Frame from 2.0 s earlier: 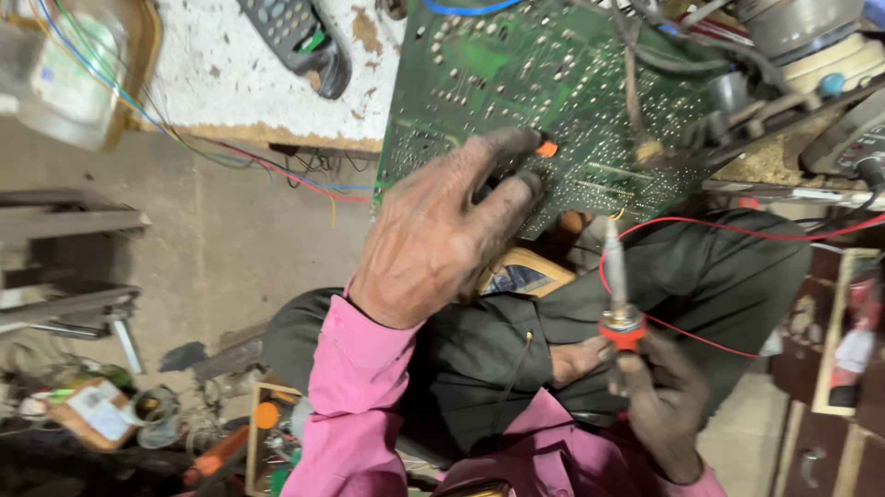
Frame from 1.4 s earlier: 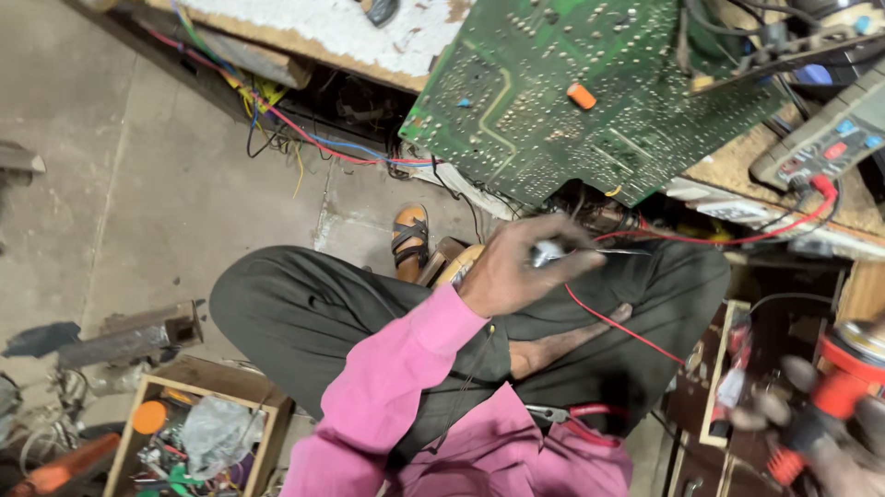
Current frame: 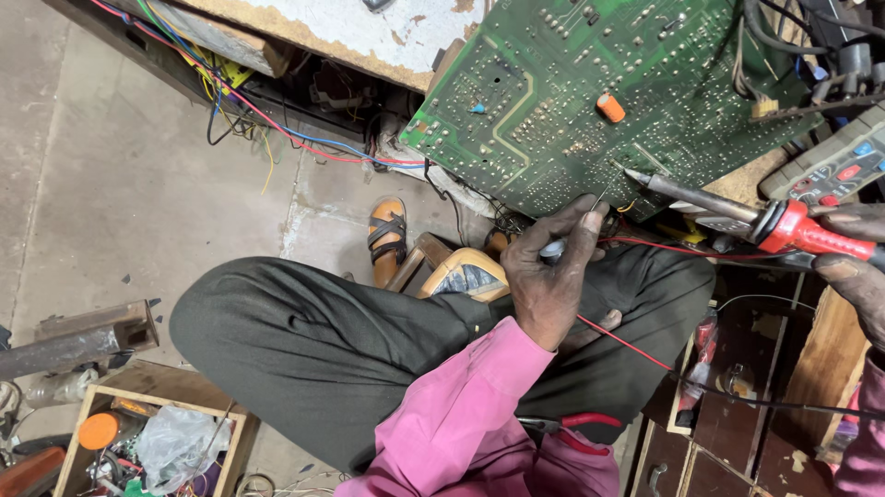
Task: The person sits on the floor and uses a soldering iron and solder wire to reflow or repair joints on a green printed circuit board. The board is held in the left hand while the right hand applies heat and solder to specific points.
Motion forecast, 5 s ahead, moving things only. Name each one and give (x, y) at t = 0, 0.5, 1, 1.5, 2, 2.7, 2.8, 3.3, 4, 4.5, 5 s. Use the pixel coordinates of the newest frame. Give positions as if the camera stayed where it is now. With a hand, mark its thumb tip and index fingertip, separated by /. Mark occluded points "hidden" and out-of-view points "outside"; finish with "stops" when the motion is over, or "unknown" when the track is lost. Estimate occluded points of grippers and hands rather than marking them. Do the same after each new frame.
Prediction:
red-handled soldering iron: (781, 226) (786, 230) (761, 252) (746, 259) (730, 259) (748, 251) (734, 253) (720, 244) (677, 251) stops
small spool of solder wire: (555, 248) (559, 251) (540, 274) (524, 280) (513, 278) (497, 281) (499, 280) (503, 269) (475, 271) (489, 270) (499, 266)
left hand: (592, 221)/(593, 207) (599, 224)/(601, 217) (582, 244)/(582, 231) (565, 253)/(567, 241) (555, 250)/(556, 241) (536, 256)/(539, 238) (536, 256)/(541, 241) (534, 248)/(542, 248) (506, 250)/(508, 249) (518, 247)/(520, 248) (531, 242)/(531, 244)
right hand: (825, 259)/(838, 226) (825, 261)/(836, 240) (800, 310)/(792, 280) (778, 301)/(789, 273) (767, 302)/(770, 271) (770, 292)/(773, 263) (771, 293)/(772, 268) (761, 290)/(758, 262) (708, 303)/(678, 280) (714, 299)/(703, 263) (722, 296)/(709, 258)

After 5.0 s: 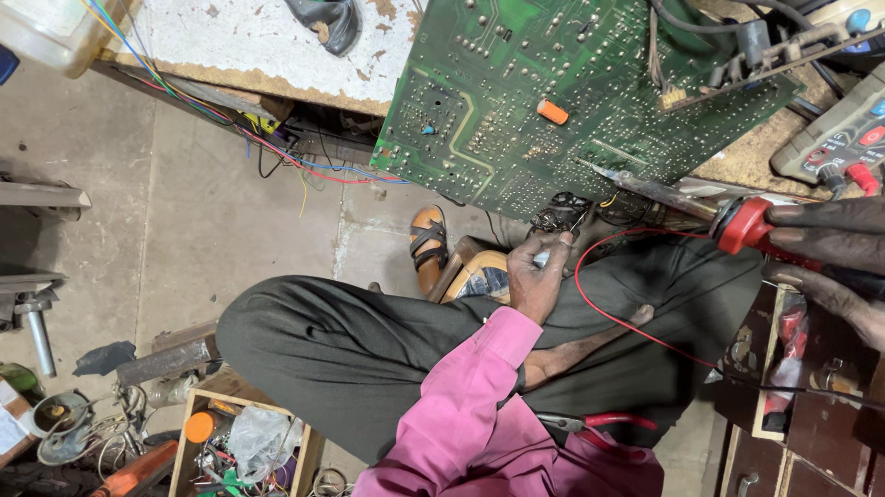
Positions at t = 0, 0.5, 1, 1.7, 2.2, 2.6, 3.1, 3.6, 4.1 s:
red-handled soldering iron: (740, 225) (768, 217) (754, 221) (832, 209) (795, 223) (790, 222) (798, 229) (779, 235) (778, 236)
small spool of solder wire: (542, 258) (549, 258) (555, 255) (572, 259) (582, 246) (580, 248) (577, 253) stops
left hand: (573, 230)/(575, 233) (581, 230)/(582, 234) (587, 226)/(588, 230) (604, 234)/(606, 220) (615, 215)/(619, 208) (615, 214)/(616, 207) (612, 220)/(614, 211) stops
right hand: (805, 272)/(784, 230) (814, 275)/(786, 231) (826, 270)/(799, 230) (858, 274)/(825, 239) (862, 280)/(827, 247) (850, 281)/(813, 253) (833, 280)/(796, 258) (820, 271)/(782, 258) (824, 283)/(786, 261)

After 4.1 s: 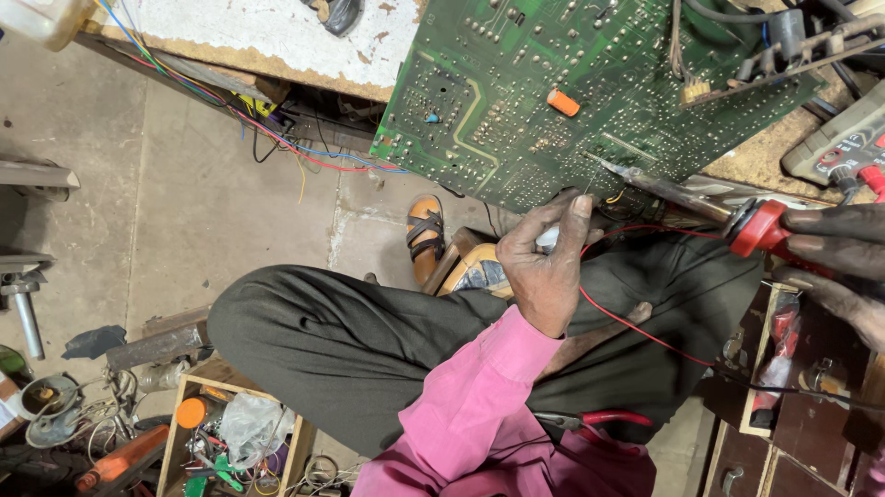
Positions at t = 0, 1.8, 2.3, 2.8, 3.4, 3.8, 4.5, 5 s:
green printed circuit board: (563, 76) (563, 76) (563, 76) (572, 67) (581, 62) (590, 62) (593, 61) (610, 46)
red-handled soldering iron: (755, 228) (876, 352) outside (877, 293) (713, 298) (683, 299) (673, 314) (740, 290)
small spool of solder wire: (548, 239) (542, 288) (502, 265) (467, 233) (483, 247) (479, 245) (476, 244) (479, 224)
left hand: (584, 204)/(585, 198) (593, 273)/(583, 268) (546, 251)/(535, 240) (505, 228)/(510, 224) (514, 239)/(524, 235) (511, 237)/(519, 234) (510, 234)/(518, 230) (514, 214)/(514, 222)
right hand: (797, 276)/(762, 253) outside outside (730, 326)/(736, 312) (720, 356)/(727, 338) (699, 357)/(707, 336) (677, 364)/(687, 336) (760, 348)/(752, 324)

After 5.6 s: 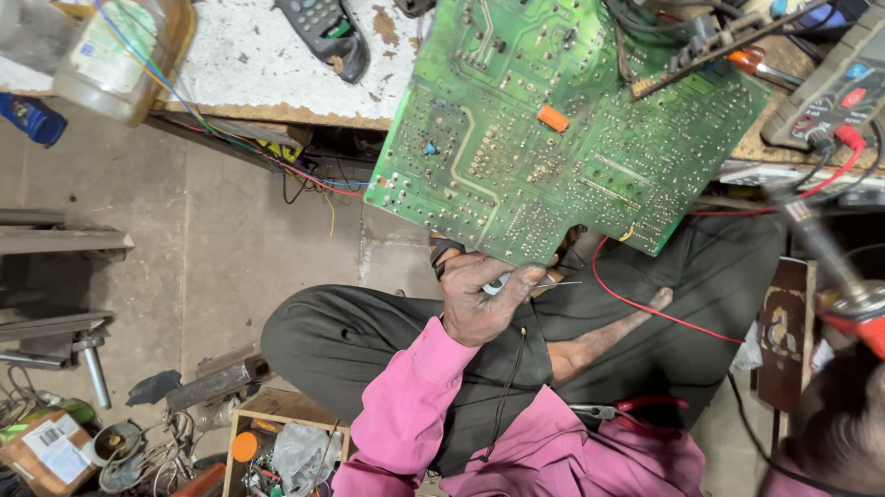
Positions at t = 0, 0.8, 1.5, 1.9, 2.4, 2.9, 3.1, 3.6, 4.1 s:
green printed circuit board: (559, 115) (541, 122) (550, 119) (551, 120) (550, 123) stops
red-handled soldering iron: (860, 312) (793, 284) (783, 265) (785, 272) (773, 273) (782, 264) (779, 272) (763, 269) (782, 265)
right hand: (857, 338)/(845, 314) (841, 341)/(830, 315) (841, 311)/(823, 279) (833, 310)/(813, 284) (825, 309)/(804, 287) (824, 308)/(800, 287) (825, 309)/(802, 289) (817, 305)/(794, 289) (815, 300)/(790, 285)

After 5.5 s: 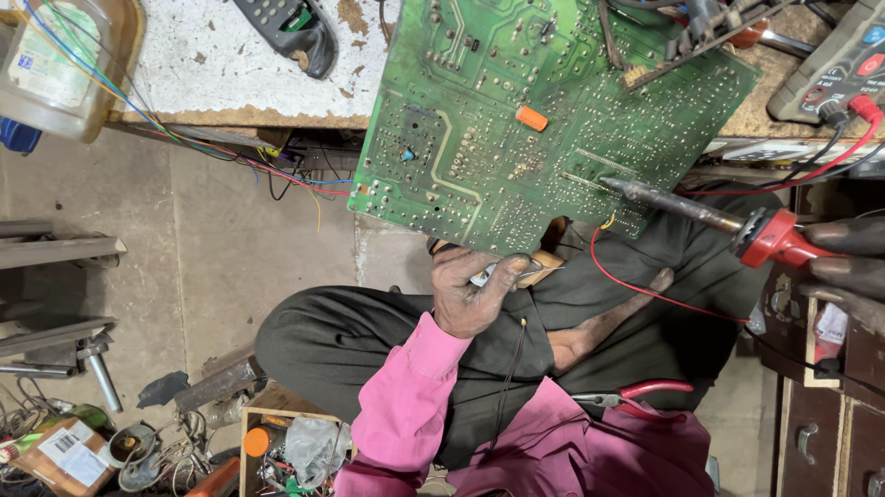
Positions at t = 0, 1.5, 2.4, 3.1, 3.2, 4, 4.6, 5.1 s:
red-handled soldering iron: (765, 237) (676, 283) (668, 291) (673, 298) (675, 299) (677, 305) (676, 296) (672, 295)
left hand: (520, 262)/(520, 257) (514, 246)/(516, 244) (515, 249)/(518, 245) (519, 255)/(519, 256) (521, 259)/(521, 258) (527, 264)/(525, 262) (520, 243)/(521, 245) (520, 247)/(521, 248)
right hand: (809, 264)/(778, 257) (710, 333)/(726, 315) (715, 373)/(711, 323) (700, 356)/(705, 337) (699, 353)/(708, 338) (703, 369)/(699, 344) (706, 347)/(713, 328) (692, 356)/(707, 330)

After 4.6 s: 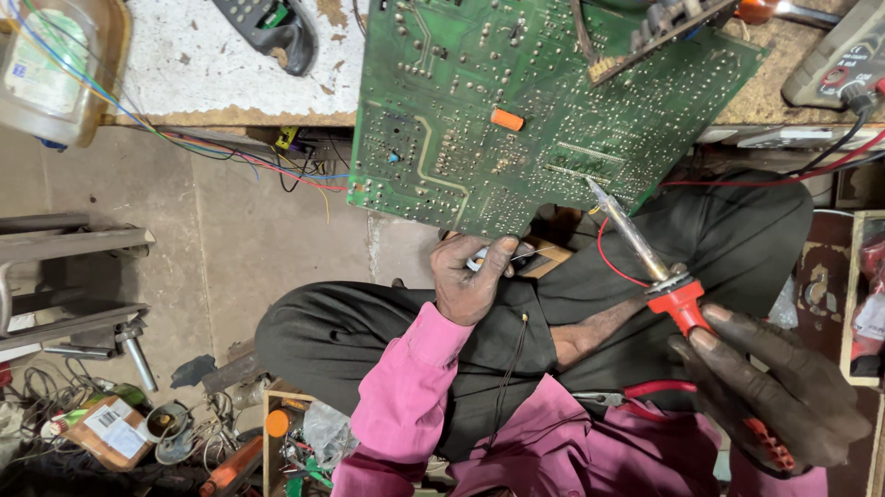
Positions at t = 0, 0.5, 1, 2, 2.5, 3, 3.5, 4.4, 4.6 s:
right hand: (707, 348)/(712, 330) (689, 358)/(705, 333) (683, 339)/(704, 328) (794, 390)/(772, 399) (752, 362)/(759, 402) (754, 346)/(726, 366) (725, 342)/(697, 336) (725, 349)/(688, 359) (746, 366)/(711, 354)

